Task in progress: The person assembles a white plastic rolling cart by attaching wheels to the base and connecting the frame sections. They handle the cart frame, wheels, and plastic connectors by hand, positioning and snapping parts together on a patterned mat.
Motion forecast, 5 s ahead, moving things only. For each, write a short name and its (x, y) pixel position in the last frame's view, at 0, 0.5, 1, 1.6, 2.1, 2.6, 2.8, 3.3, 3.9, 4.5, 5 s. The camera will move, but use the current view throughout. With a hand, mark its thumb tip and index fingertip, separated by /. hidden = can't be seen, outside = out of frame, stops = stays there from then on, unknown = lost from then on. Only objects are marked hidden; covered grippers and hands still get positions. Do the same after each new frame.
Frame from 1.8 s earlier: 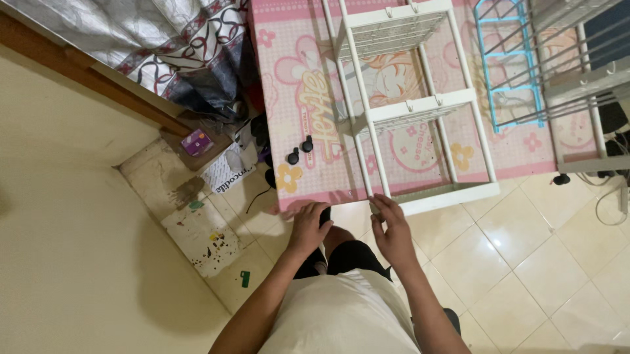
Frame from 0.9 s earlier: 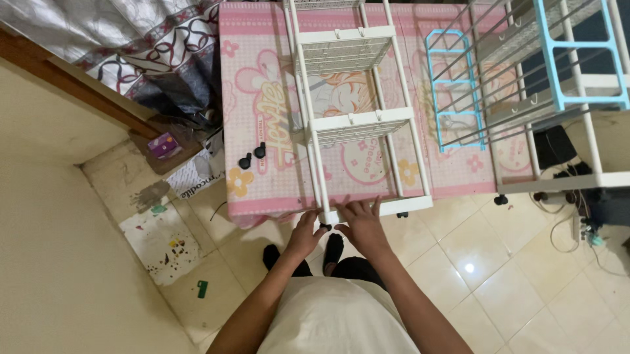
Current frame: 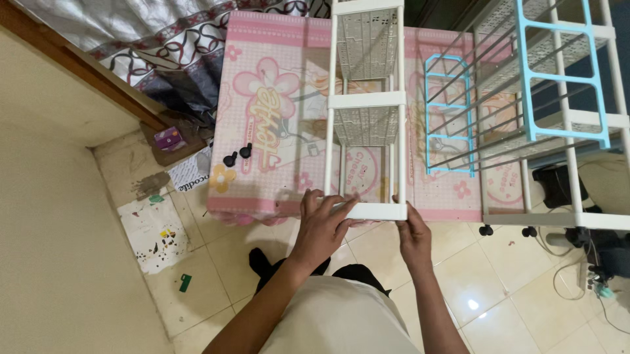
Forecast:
white plastic tiered cart: (366, 103) (387, 108) (394, 112) (390, 110) (352, 113) (350, 115) (355, 115) (355, 115) (356, 118) stops
black caster wheel: (371, 229) (371, 229) (371, 229) (371, 229) (371, 229) (371, 229) (371, 229) (421, 231) (416, 233) (408, 233) (406, 233)
left hand: (349, 221)/(356, 199) (369, 232)/(371, 205) (352, 232)/(352, 202) (342, 218)/(343, 201) (339, 228)/(347, 207) (348, 224)/(355, 202) (349, 224)/(357, 203) (348, 224)/(357, 203) (349, 224)/(356, 207) stops
right hand: (397, 218)/(399, 201) (419, 217)/(418, 201) (382, 228)/(382, 203) (373, 213)/(374, 190) (404, 219)/(402, 200) (405, 210)/(406, 195) (400, 212)/(412, 195) (394, 223)/(398, 233) (399, 226)/(398, 234) (402, 226)/(395, 232) (408, 220)/(399, 229)

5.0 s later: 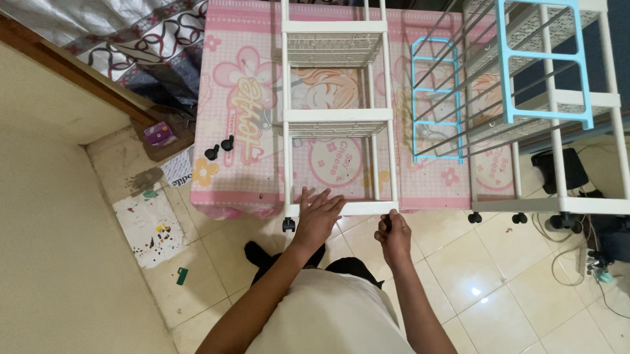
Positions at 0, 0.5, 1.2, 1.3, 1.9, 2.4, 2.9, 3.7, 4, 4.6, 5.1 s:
black caster wheel: (386, 223) (385, 224) (366, 217) (351, 213) (233, 185) (196, 148) (214, 154) (206, 143) stops
left hand: (336, 216)/(344, 200) (335, 215)/(343, 200) (341, 226)/(344, 202) (338, 232)/(338, 208) (240, 198)/(230, 180) (202, 162)/(197, 145) (216, 164)/(217, 152) (207, 167)/(204, 149) (225, 188)/(227, 171) (284, 224)/(288, 201) (287, 216)/(290, 201)
right hand: (394, 210)/(385, 219) (395, 212)/(383, 218) (379, 210)/(362, 205) (364, 207)/(353, 192) (249, 190)/(249, 171) (222, 157)/(216, 146) (234, 169)/(224, 155) (236, 165)/(229, 143) (261, 180)/(254, 160) (297, 215)/(290, 192) (309, 219)/(307, 200)

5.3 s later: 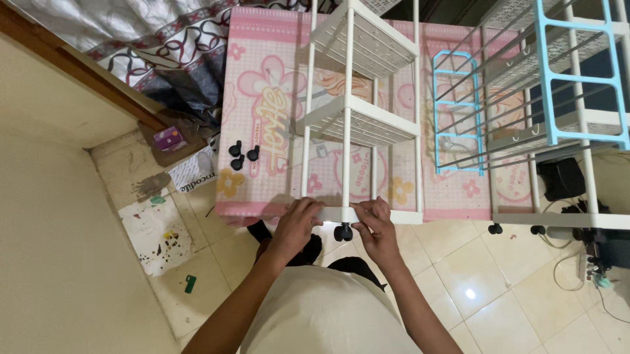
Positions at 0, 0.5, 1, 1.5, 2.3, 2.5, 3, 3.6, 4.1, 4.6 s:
white plastic tiered cart: (362, 110) (348, 99) (375, 98) (371, 102) (373, 101) (373, 101) (373, 93) stops
black caster wheel: (343, 233) (343, 233) (400, 224) (397, 224) (399, 224) (395, 227) (378, 219) (288, 201) (233, 168) (242, 145)
left hand: (316, 222)/(322, 205) (330, 210)/(343, 188) (368, 214)/(380, 195) (363, 214)/(378, 197) (362, 213)/(379, 197) (363, 212)/(380, 197) (366, 239)/(373, 216) (292, 212)/(285, 193) (234, 180)/(229, 163) (236, 163)/(240, 141)
right hand: (352, 225)/(352, 207) (370, 215)/(371, 196) (398, 215)/(398, 200) (393, 221)/(398, 220) (393, 217)/(388, 224) (388, 223)/(384, 223) (378, 218)/(365, 219) (299, 211)/(295, 192) (244, 177)/(243, 166) (250, 154)/(252, 143)

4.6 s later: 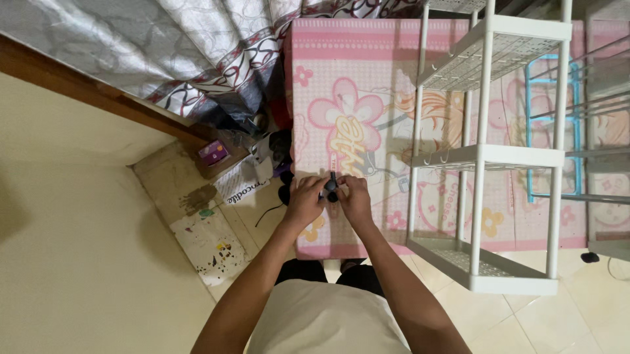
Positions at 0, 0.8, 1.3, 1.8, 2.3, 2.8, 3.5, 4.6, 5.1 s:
white plastic tiered cart: (489, 133) (489, 133) (489, 133) (490, 141) (498, 137) (482, 137) (478, 140) (475, 164) (484, 166)
left hand: (323, 201)/(327, 178) (328, 199)/(330, 174) (363, 236)/(369, 210) (411, 270)/(420, 242) (428, 263)/(431, 249) (467, 285)/(468, 265) (470, 282)/(476, 265) (430, 261)/(422, 237) (475, 224)/(478, 203)
right hand: (338, 191)/(341, 181) (346, 191)/(345, 179) (430, 243)/(430, 229) (473, 277)/(481, 254) (504, 285)/(511, 267) (546, 273)/(524, 261) (525, 259)/(508, 252) (530, 258)/(540, 240) (523, 224)/(531, 210)

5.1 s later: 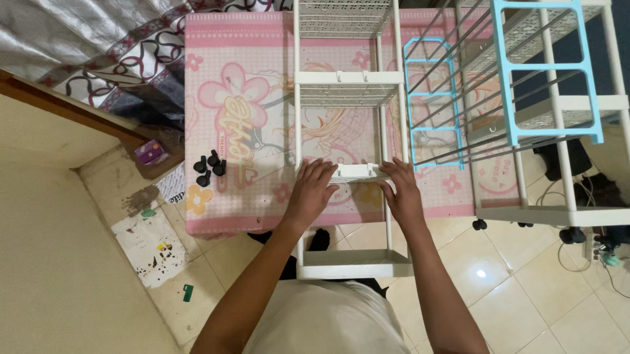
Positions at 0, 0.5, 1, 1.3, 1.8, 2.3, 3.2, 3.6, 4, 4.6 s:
small white plastic hook: (341, 171) (341, 170) (342, 170) (342, 162) (309, 168) (215, 177) (200, 141) (203, 141) (202, 139) (190, 137)
small white plastic hook: (371, 170) (371, 169) (369, 168) (366, 163) (332, 166) (240, 171) (212, 142) (215, 143) (213, 141) (200, 138)
left hand: (337, 186)/(335, 165) (345, 177)/(343, 160) (345, 174)/(343, 162) (346, 168)/(344, 157) (315, 179)/(314, 161) (223, 185)/(219, 168) (208, 151)/(207, 138) (212, 153)/(210, 138) (212, 152)/(209, 136) (241, 168)/(241, 149)
right hand: (380, 182)/(382, 167) (369, 177)/(371, 161) (366, 172)/(369, 161) (363, 171)/(366, 159) (330, 175)/(333, 158) (240, 181)/(242, 162) (219, 152)/(213, 137) (218, 153)/(216, 139) (220, 153)/(220, 134) (258, 174)/(264, 157)

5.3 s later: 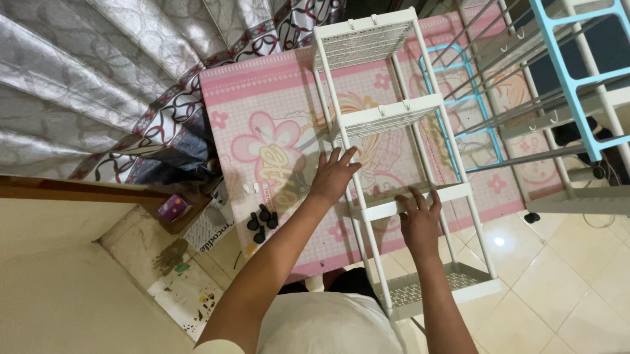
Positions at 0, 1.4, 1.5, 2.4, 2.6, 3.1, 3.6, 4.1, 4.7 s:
white plastic tiered cart: (399, 162) (358, 181) stops
small white plastic hook: (381, 111) (381, 111) (381, 111) (312, 160) (313, 159) (310, 154) (257, 197) (222, 217) (233, 209)
small white plastic hook: (407, 105) (407, 105) (407, 105) (333, 140) (331, 139) (331, 132) (290, 182) (240, 216) (245, 207)
left hand: (345, 175)/(359, 166) (321, 224)/(321, 211) (320, 211)/(319, 199) (320, 165)/(309, 155) (320, 163)/(309, 155) (319, 158)/(307, 151) (265, 203)/(254, 184) (232, 222)/(224, 209) (238, 217)/(235, 202)
right hand: (405, 215)/(399, 197) (393, 227)/(376, 215) (380, 211)/(371, 198) (336, 148)/(326, 134) (335, 145)/(326, 133) (331, 140)/(327, 126) (287, 196)/(284, 174) (237, 226)/(236, 210) (246, 216)/(241, 202)

